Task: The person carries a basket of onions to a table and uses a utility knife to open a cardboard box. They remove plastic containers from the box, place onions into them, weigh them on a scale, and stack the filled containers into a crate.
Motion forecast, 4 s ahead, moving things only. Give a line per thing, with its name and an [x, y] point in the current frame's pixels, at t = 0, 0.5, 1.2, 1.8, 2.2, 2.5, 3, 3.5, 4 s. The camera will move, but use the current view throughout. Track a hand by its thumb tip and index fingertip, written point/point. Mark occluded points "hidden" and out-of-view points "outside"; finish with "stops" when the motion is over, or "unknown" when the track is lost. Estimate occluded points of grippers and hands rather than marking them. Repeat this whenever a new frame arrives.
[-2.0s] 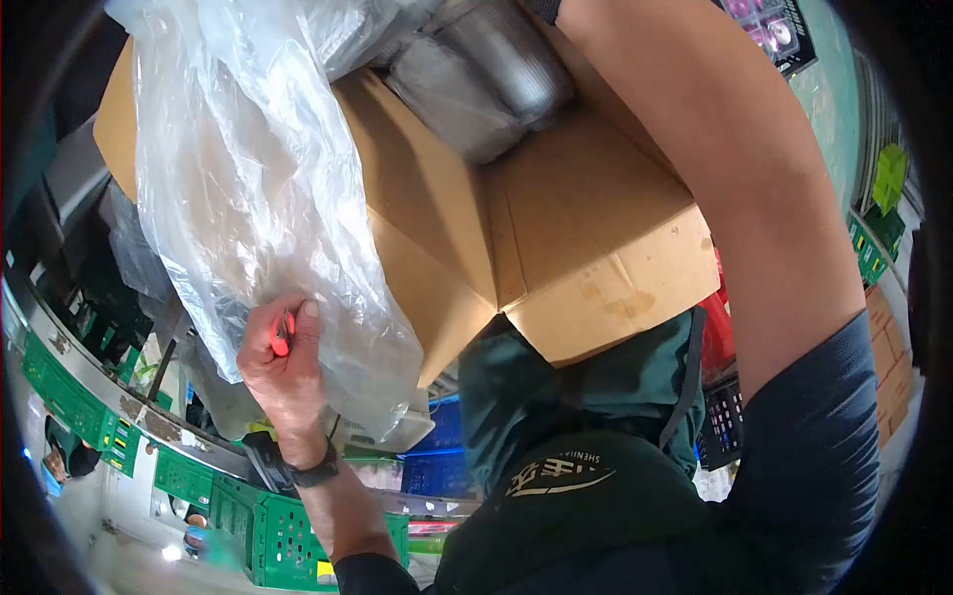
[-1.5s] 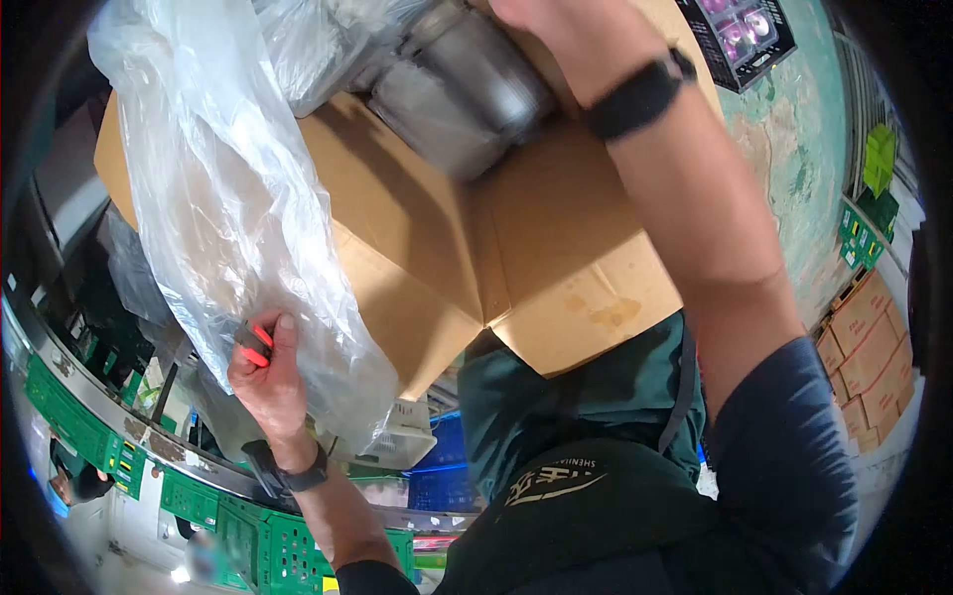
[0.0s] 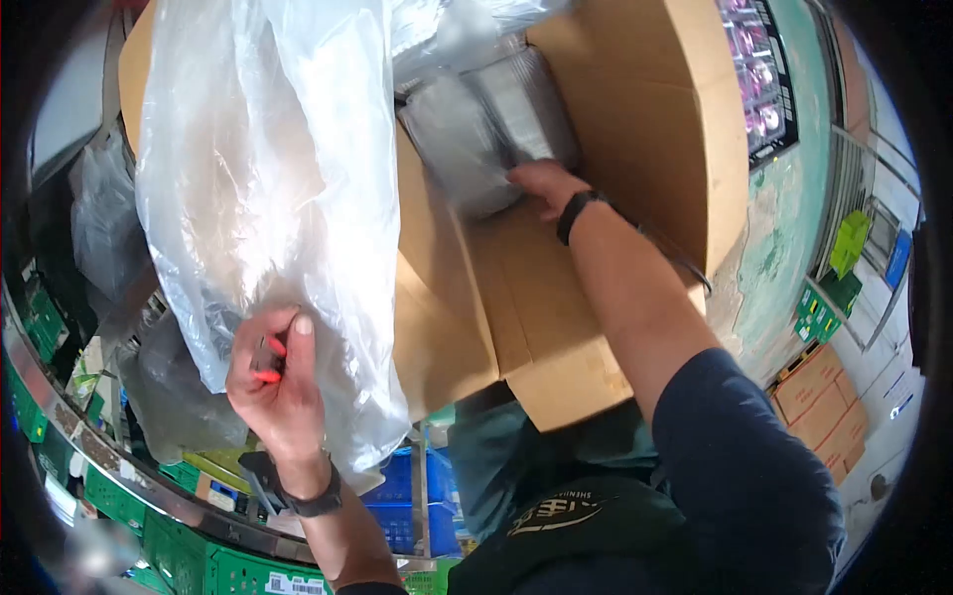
red utility knife: [268, 358] [269, 351] [270, 344] [254, 312] [238, 302] [243, 299] [262, 285] [285, 301] [352, 355]
large empty clear plastic bag: [276, 208] [210, 182] [245, 142] [280, 221] [315, 353] [294, 400] [306, 390] [217, 254] [125, 344]
bagged stack of plastic containers: [488, 131] [489, 129] [485, 127] [494, 145] [563, 284] [711, 387] [819, 261] [900, 284] hidden
left hand: [300, 321]/[294, 327] [292, 387]/[271, 361] [302, 322]/[292, 307] [297, 294]/[290, 287] [287, 297]/[285, 286] [279, 306]/[282, 291] [301, 298]/[297, 289] [314, 306]/[308, 294] [385, 352]/[375, 335]
right hand: [508, 171]/[523, 169] [523, 162]/[523, 162] [516, 166]/[513, 169] [545, 46]/[544, 60] [792, 128]/[786, 159] unknown

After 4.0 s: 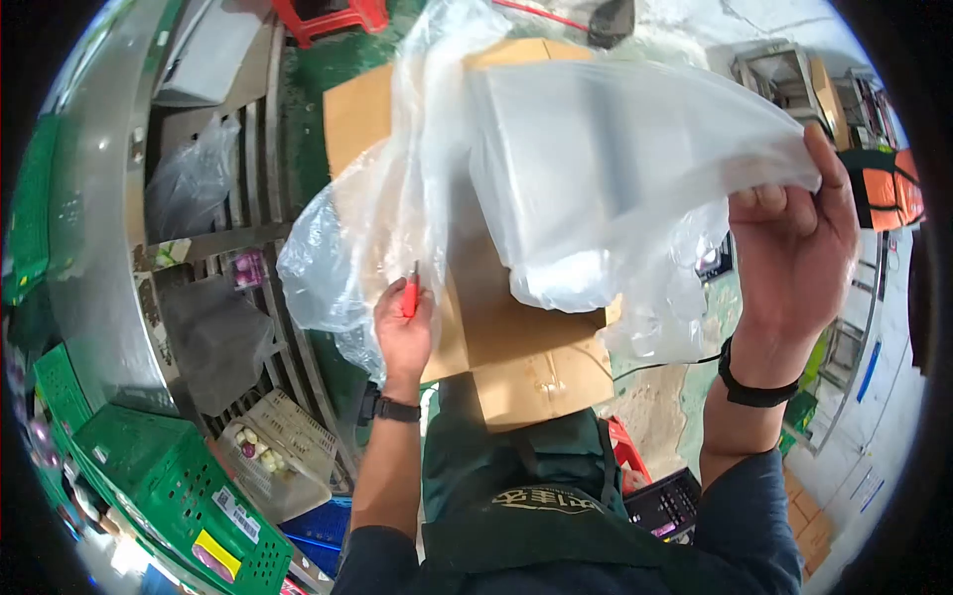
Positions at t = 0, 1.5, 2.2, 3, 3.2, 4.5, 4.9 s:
red utility knife: [410, 295] [425, 149] [401, 148] [437, 147] [436, 145] [349, 243] [321, 505]
small grey knife end cap: hidden hidden hidden hidden hidden [556, 324] [495, 518]
large empty clear plastic bag: [384, 216] [528, 282] [480, 250] [496, 223] stops
bagged stack of plastic containers: [596, 178] [484, 80] [449, 91] [416, 68] [420, 72] [477, 63] [477, 63]
left hand: [426, 296]/[423, 289] [441, 158]/[430, 145] [433, 158]/[419, 136] [444, 160]/[439, 138] [446, 159]/[439, 137] [349, 223]/[378, 225] [292, 492]/[322, 484]
right hand: [827, 170]/[802, 109] [606, 162]/[583, 172] [490, 266]/[487, 261] [496, 211]/[498, 204] [496, 215]/[498, 208] [562, 317]/[551, 305] [522, 519]/[493, 492]

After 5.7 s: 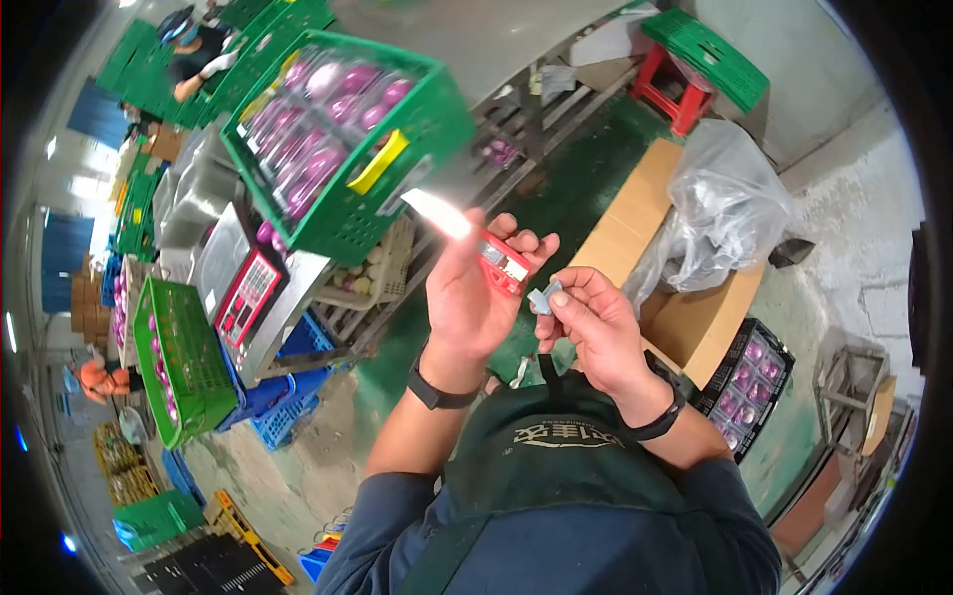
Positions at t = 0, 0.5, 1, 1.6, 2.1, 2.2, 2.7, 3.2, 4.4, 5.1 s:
red utility knife: [474, 239] [239, 369] [202, 339] [180, 337] [167, 362] [168, 363] [164, 353] [170, 313] [267, 239] [261, 210]
small grey knife end cap: [545, 297] [298, 382] [241, 346] [198, 334] [177, 371] [176, 375] [173, 369] [177, 322] hidden hidden
left hand: [466, 231]/[482, 214] [230, 354]/[233, 349] [194, 335]/[207, 324] [167, 332]/[178, 328] [152, 361]/[167, 356] [151, 362]/[170, 357] [152, 346]/[166, 344] [157, 314]/[172, 305] [197, 322]/[207, 318] [119, 365]/[121, 362]
right hand: [558, 296]/[551, 283] [298, 382]/[302, 367] [241, 348]/[245, 333] [197, 339]/[200, 322] [169, 355]/[181, 354] [168, 358]/[180, 364] [168, 356]/[172, 364] [173, 306]/[174, 321] [264, 251]/[274, 242] [256, 219]/[269, 217]

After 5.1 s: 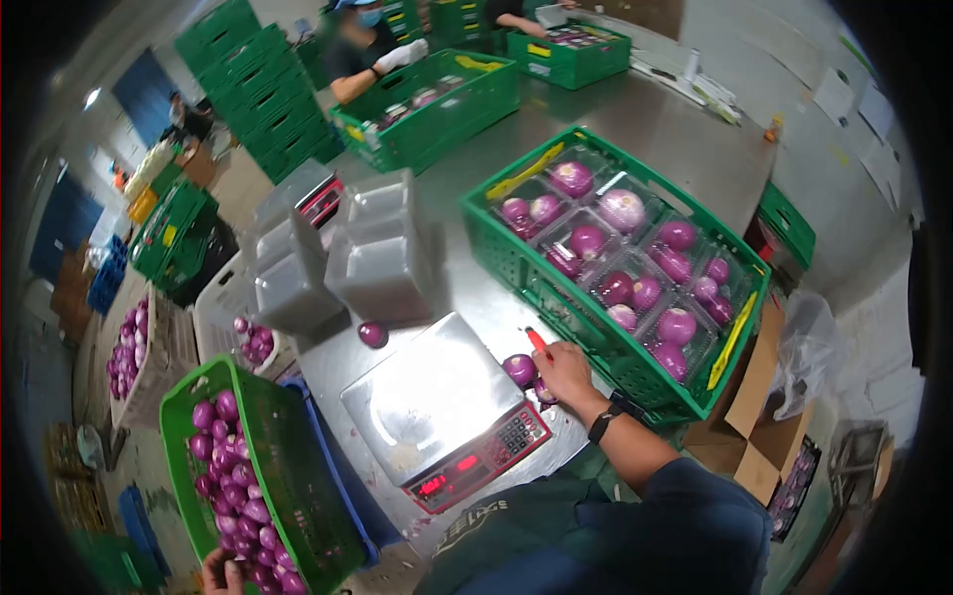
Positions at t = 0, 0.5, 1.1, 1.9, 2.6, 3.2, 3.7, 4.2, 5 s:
clear plastic clamshell container: hidden hidden [405, 250] [405, 415] [397, 408] [397, 408] [397, 408] [397, 408] [401, 418]
red onion: hidden hidden [203, 468] [222, 446] [316, 477] [335, 457] [405, 415] [400, 429] [416, 438]
red onion: hidden hidden hidden hidden hidden [219, 526] [235, 508] [280, 492] [385, 426]
red onion: hidden hidden hidden hidden hidden hidden hidden [304, 540] [378, 462]
left hand: [230, 562]/[223, 549] [194, 545]/[192, 547] [219, 510]/[214, 508] [223, 447]/[215, 438] [214, 491]/[208, 495] [205, 510]/[207, 506] [243, 519]/[228, 496] [290, 519]/[259, 466] [362, 443]/[352, 433]
right hand: [537, 356]/[544, 355] [397, 303]/[400, 281] [364, 275]/[377, 269] [348, 488]/[328, 460] [314, 484]/[317, 448] [324, 452]/[337, 429] [389, 429]/[409, 390] [404, 452]/[400, 406] [421, 426]/[428, 405]

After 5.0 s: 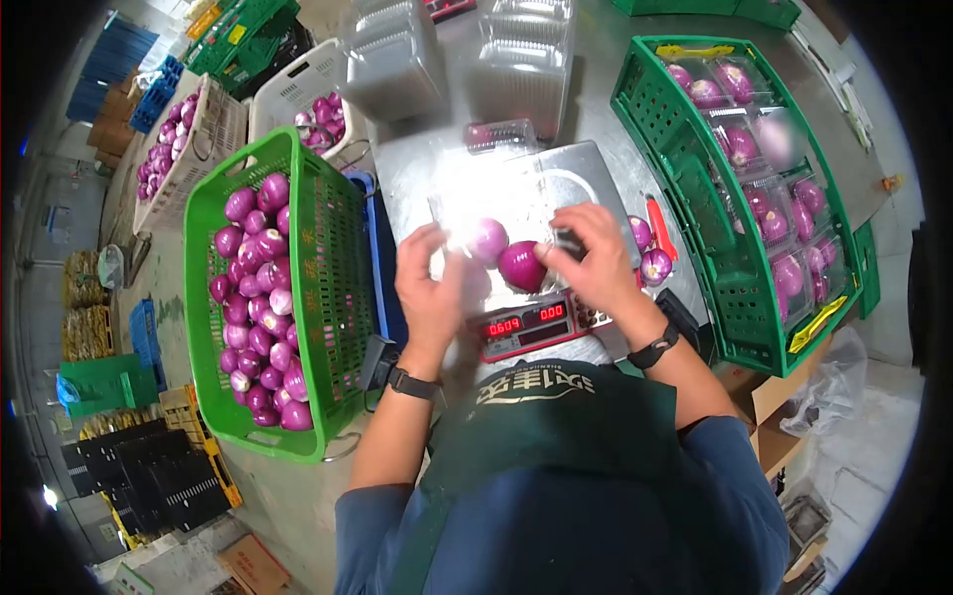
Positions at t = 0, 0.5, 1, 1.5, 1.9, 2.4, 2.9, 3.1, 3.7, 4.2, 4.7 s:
red onion: [521, 265] [521, 265] [511, 264] [551, 261] [556, 265] [556, 265] hidden hidden hidden hidden hidden
red onion: [485, 241] [485, 241] [491, 240] [515, 238] [518, 240] [518, 240] hidden hidden hidden hidden hidden
red onion: [468, 283] [463, 278] [469, 273] [497, 280] [506, 286] [506, 286] hidden hidden hidden hidden hidden
green crate of packed onions: [744, 193] [744, 193] [744, 193] [744, 193] [744, 193] [744, 193] [768, 170] [771, 157] [776, 147] [780, 132] [763, 64]
left hand: [457, 253]/[446, 237] [425, 298]/[421, 291] [430, 311]/[436, 307] [449, 299]/[454, 307] [534, 365]/[542, 367] [597, 403]/[592, 399] [740, 319]/[733, 311] [768, 274]/[757, 263] [743, 142]/[722, 138] [764, 149]/[750, 147] [783, 87]/[768, 82]
right hand: [544, 251]/[560, 228] [547, 166]/[560, 156] [573, 309]/[552, 229] [603, 289]/[611, 253] [781, 358]/[804, 348] [777, 354]/[791, 351] [841, 315]/[851, 313] [856, 297]/[865, 293] [871, 257]/[876, 242] [871, 191]/[870, 187] [845, 101]/[843, 98]

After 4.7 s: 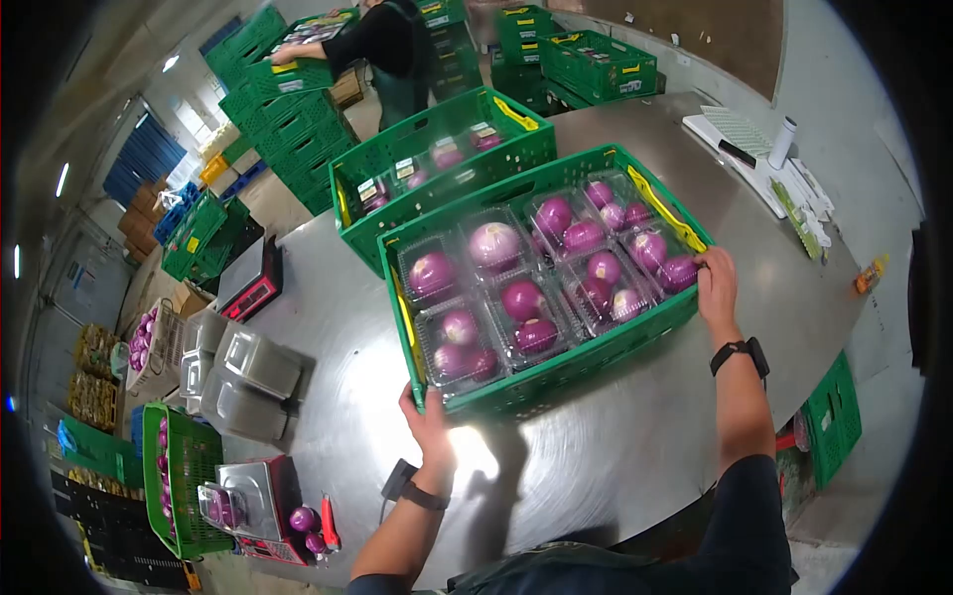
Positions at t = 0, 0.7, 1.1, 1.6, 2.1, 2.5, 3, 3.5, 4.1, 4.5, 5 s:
green crate of packed onions: [536, 283] [636, 214] [678, 252] [718, 276] stops
left hand: [431, 389]/[419, 381] [580, 283]/[549, 279] [632, 374]/[618, 360] [700, 579]/[702, 567] outside outside/[765, 591] outside outside outside outside outside
right hand: [706, 270]/[703, 263] [771, 390]/[789, 374] outside outside outside outside outside unknown

